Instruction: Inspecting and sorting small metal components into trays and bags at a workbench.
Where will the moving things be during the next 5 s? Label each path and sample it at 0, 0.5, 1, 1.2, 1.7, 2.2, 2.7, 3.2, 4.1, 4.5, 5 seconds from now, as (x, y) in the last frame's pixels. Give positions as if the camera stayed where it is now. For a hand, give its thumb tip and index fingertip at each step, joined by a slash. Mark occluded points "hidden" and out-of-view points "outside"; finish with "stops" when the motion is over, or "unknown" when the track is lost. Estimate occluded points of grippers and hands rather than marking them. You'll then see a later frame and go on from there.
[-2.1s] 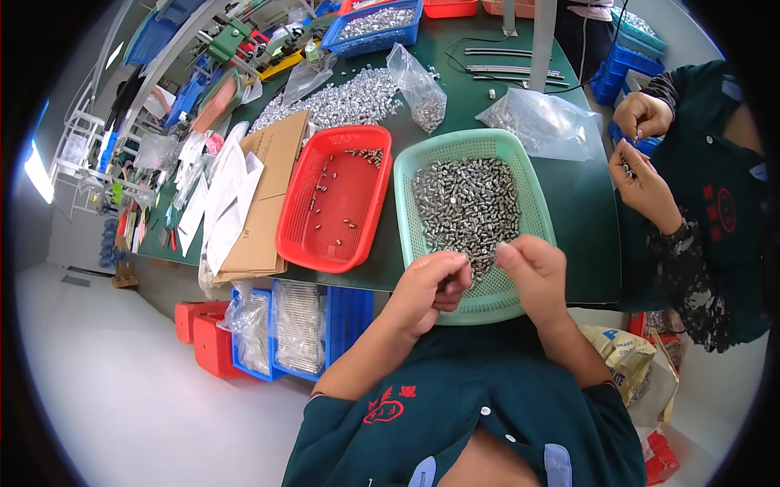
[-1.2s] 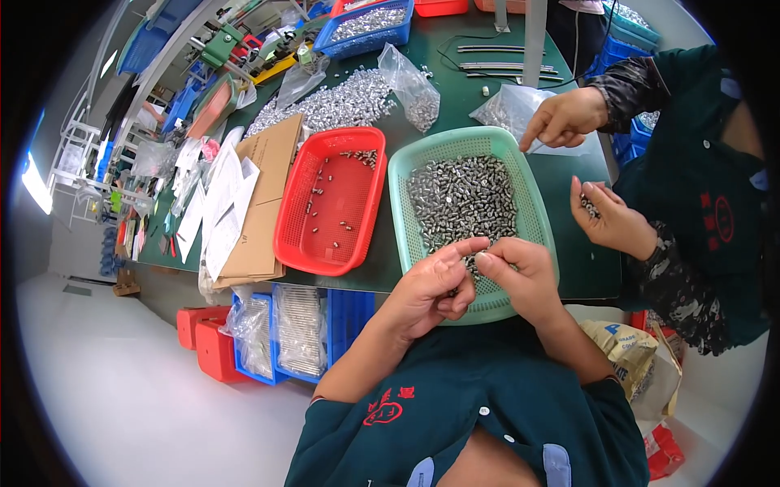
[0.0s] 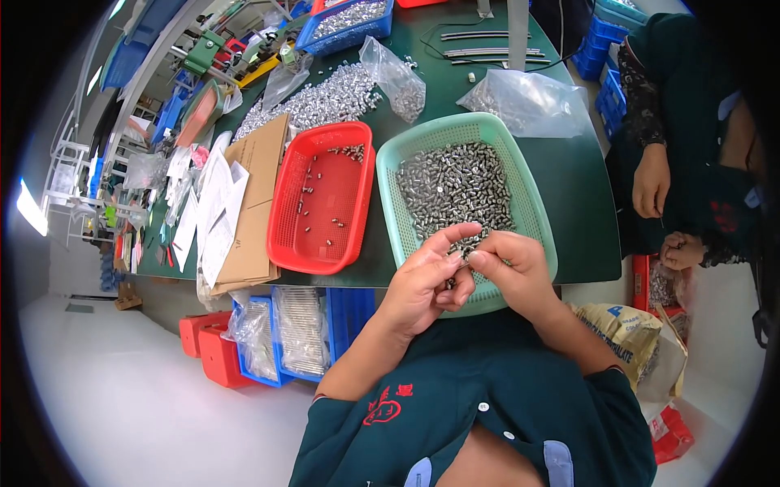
small metal part: hidden hidden (455, 260) (457, 261) (461, 257) (358, 211) hidden hidden hidden hidden hidden
thin metal gauge pin: (466, 259) (499, 226) (473, 246) (473, 246) (468, 249) hidden hidden hidden hidden hidden hidden
left hand: (455, 249)/(477, 234) (453, 272)/(459, 288) (446, 249)/(454, 251) (449, 252)/(456, 253) (455, 251)/(457, 246) (350, 205)/(358, 205) (388, 223)/(405, 213) (430, 236)/(440, 221) (451, 230)/(459, 212) (470, 228)/(469, 247) (453, 229)/(457, 260)
right hand: (474, 255)/(478, 260) (496, 235)/(502, 253) (479, 242)/(484, 254) (477, 243)/(484, 255) (471, 250)/(481, 259) (503, 224)/(505, 244) (486, 236)/(489, 251) (467, 243)/(478, 251) (472, 236)/(477, 241) (486, 228)/(492, 236) (488, 227)/(494, 239)

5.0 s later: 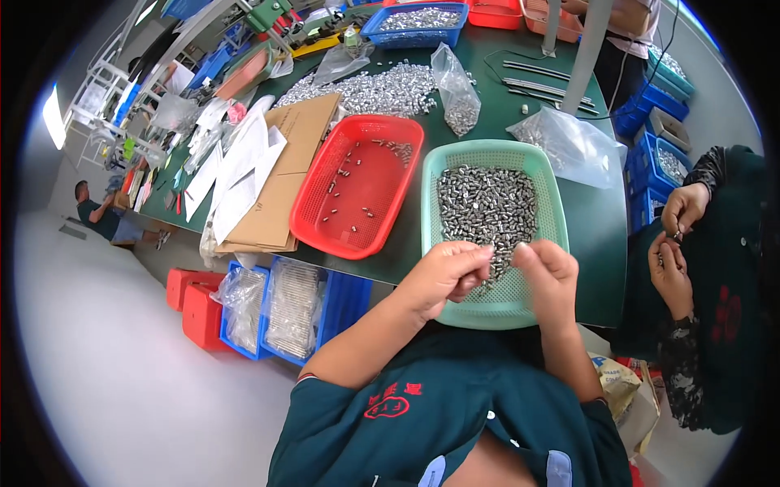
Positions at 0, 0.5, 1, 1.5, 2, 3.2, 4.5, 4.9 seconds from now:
handful of small metal parts: hidden hidden hidden hidden hidden hidden (567, 159) (484, 221)
thin metal gauge pin: hidden (505, 260) (485, 269) (484, 268) hidden hidden hidden hidden
left hand: (486, 245)/(482, 274) (472, 244)/(489, 232) (458, 240)/(478, 235) (471, 244)/(492, 241) (492, 260)/(504, 247) (569, 133)/(553, 132) (577, 150)/(579, 150) (492, 197)/(501, 212)
right hand: (517, 250)/(519, 263) (512, 257)/(516, 265) (497, 269)/(507, 269) (496, 271)/(506, 271) (503, 273)/(514, 276) (528, 299)/(536, 300) (531, 292)/(539, 297) (539, 273)/(545, 282)

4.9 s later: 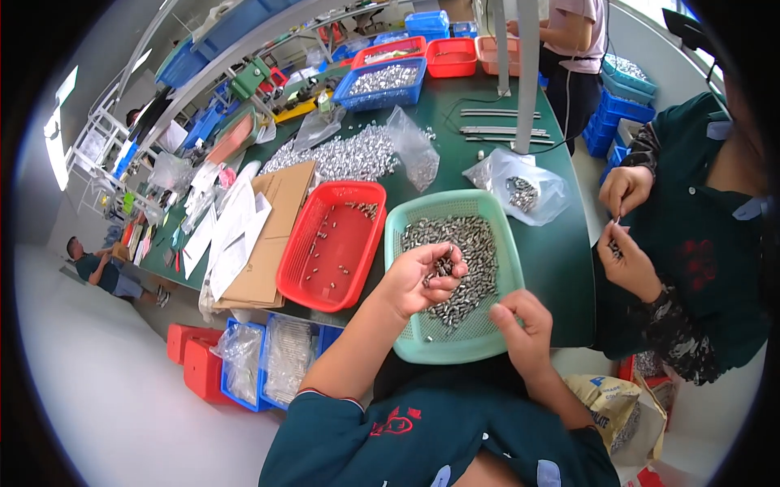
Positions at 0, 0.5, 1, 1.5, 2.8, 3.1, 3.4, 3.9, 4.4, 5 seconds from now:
handful of small metal parts: (440, 268) (423, 320) (420, 321) (418, 328) hidden (418, 333) (423, 329) (422, 334) (419, 332) (415, 329)
thin metal gauge pin: hidden (437, 300) (439, 301) (439, 307) (447, 296) (448, 300) (453, 296) (453, 299) (464, 293) (449, 303)
left hand: (446, 245)/(454, 258) (426, 292)/(435, 308) (428, 296)/(441, 305) (427, 302)/(437, 313) unknown
right hand: (494, 308)/(502, 315) (443, 302)/(450, 304) (449, 301)/(457, 304) (448, 307)/(455, 307) (452, 296)/(455, 297) (455, 299)/(454, 300) (458, 296)/(456, 299) (458, 297)/(457, 301) (469, 290)/(470, 295) (460, 298)/(465, 301)

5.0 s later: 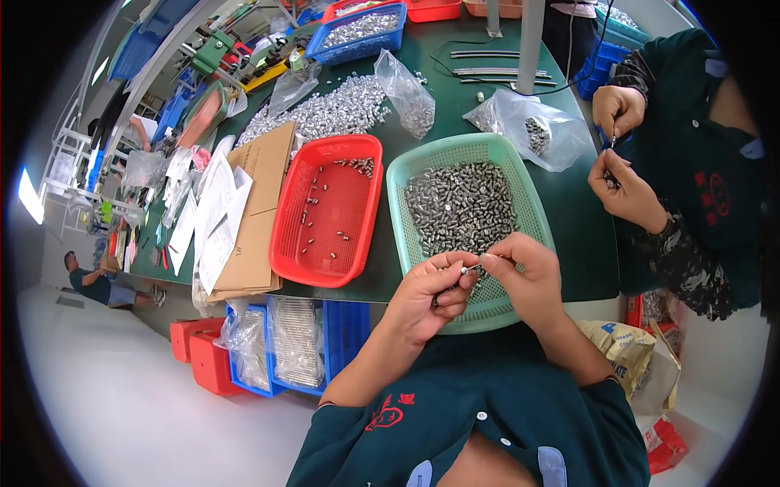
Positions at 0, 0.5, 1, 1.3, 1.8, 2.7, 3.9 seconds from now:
handful of small metal parts: (439, 297) (446, 270) (451, 276) (452, 282) (448, 291) (454, 281) (455, 287)
thin metal gauge pin: (475, 264) (474, 260) (490, 247) (480, 257) (470, 267) (482, 258) (485, 254)
left hand: (458, 265)/(473, 259) (466, 262)/(468, 262) (449, 245)/(478, 250) (458, 258)/(476, 250) (460, 256)/(478, 257) (454, 249)/(470, 256) (465, 253)/(476, 261)

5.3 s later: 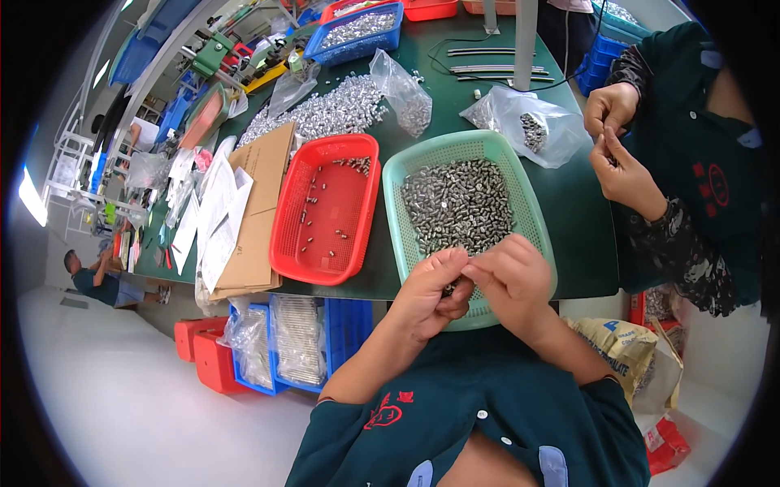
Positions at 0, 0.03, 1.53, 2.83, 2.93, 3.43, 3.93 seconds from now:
thin metal gauge pin: hidden hidden (467, 265) (505, 237) (493, 250) (475, 262) (471, 263)
left hand: (457, 252)/(466, 270) (456, 250)/(467, 269) (452, 252)/(469, 269) (450, 246)/(466, 274) (446, 243)/(471, 263) (451, 262)/(476, 254) (456, 257)/(480, 257)
right hand: (472, 268)/(478, 267) (476, 262)/(480, 263) (477, 265)/(484, 267) (502, 245)/(504, 249) (501, 247)/(503, 250) (483, 262)/(487, 263) (479, 262)/(481, 268)

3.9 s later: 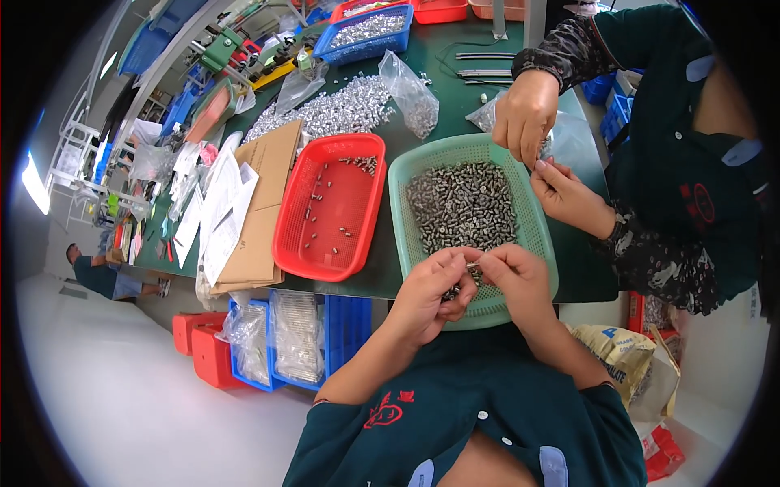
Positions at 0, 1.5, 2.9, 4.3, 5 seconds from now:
left hand: (460, 257)/(483, 258) (459, 264)/(476, 264) (452, 241)/(485, 246) (451, 238)/(477, 285) (452, 241)/(475, 294)
right hand: (482, 263)/(484, 269) (475, 278)/(483, 276) (479, 267)/(479, 271) (475, 274)/(482, 272) (479, 267)/(486, 265)

